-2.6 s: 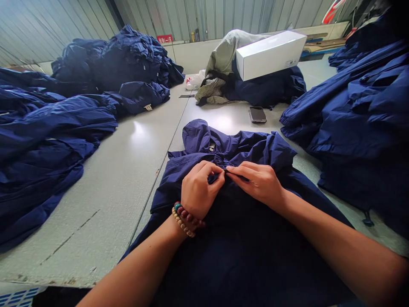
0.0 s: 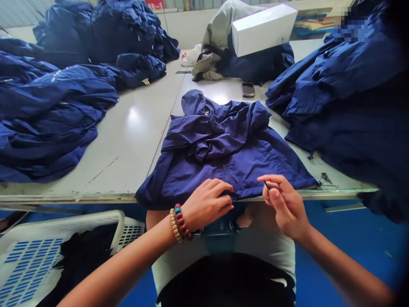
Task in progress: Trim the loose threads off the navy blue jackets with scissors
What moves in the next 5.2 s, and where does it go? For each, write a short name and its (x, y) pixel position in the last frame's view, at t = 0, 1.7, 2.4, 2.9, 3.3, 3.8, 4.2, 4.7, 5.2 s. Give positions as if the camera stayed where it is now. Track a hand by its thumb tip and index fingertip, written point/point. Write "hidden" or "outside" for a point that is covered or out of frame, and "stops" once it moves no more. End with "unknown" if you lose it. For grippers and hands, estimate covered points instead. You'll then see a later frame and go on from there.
navy blue hooded jacket: (224, 152) (219, 154) (215, 152) (211, 145) (213, 150) (214, 155) (219, 173) (221, 165) (220, 149)
small black thread scissors: (268, 186) (263, 176) (225, 122) (230, 114) (225, 119) (231, 121) (247, 152) (232, 127) (243, 125)
left hand: (233, 206)/(230, 206) (205, 171)/(213, 171) (214, 130)/(209, 127) (201, 128)/(202, 124) (204, 130)/(207, 126) (188, 127)/(161, 120) (193, 146)/(176, 125) (205, 125)/(209, 125) (219, 140)/(215, 141)
right hand: (270, 191)/(259, 180) (264, 174)/(254, 170) (212, 128)/(223, 125) (216, 126)/(229, 120) (219, 126)/(221, 122) (223, 128)/(228, 123) (239, 160)/(247, 159) (221, 132)/(224, 126) (229, 129)/(239, 131)

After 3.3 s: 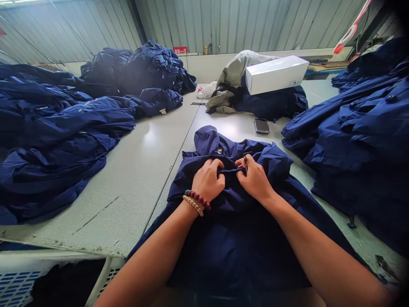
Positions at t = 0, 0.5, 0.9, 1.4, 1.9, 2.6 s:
navy blue hooded jacket: (233, 205) (231, 202) (240, 240) (242, 224) (244, 210) (245, 219)
small black thread scissors: (246, 164) (250, 160) (274, 210) (254, 173) (269, 175) (257, 190)
left hand: (221, 173)/(224, 168) (203, 163)/(176, 154) (207, 189)/(191, 163) (223, 165)/(226, 165) (239, 189)/(234, 188) (240, 210)/(239, 186)
right hand: (239, 170)/(242, 167) (241, 167)/(247, 163) (264, 218)/(275, 219) (241, 178)/(245, 170) (251, 177)/(264, 180) (251, 200)/(249, 191)

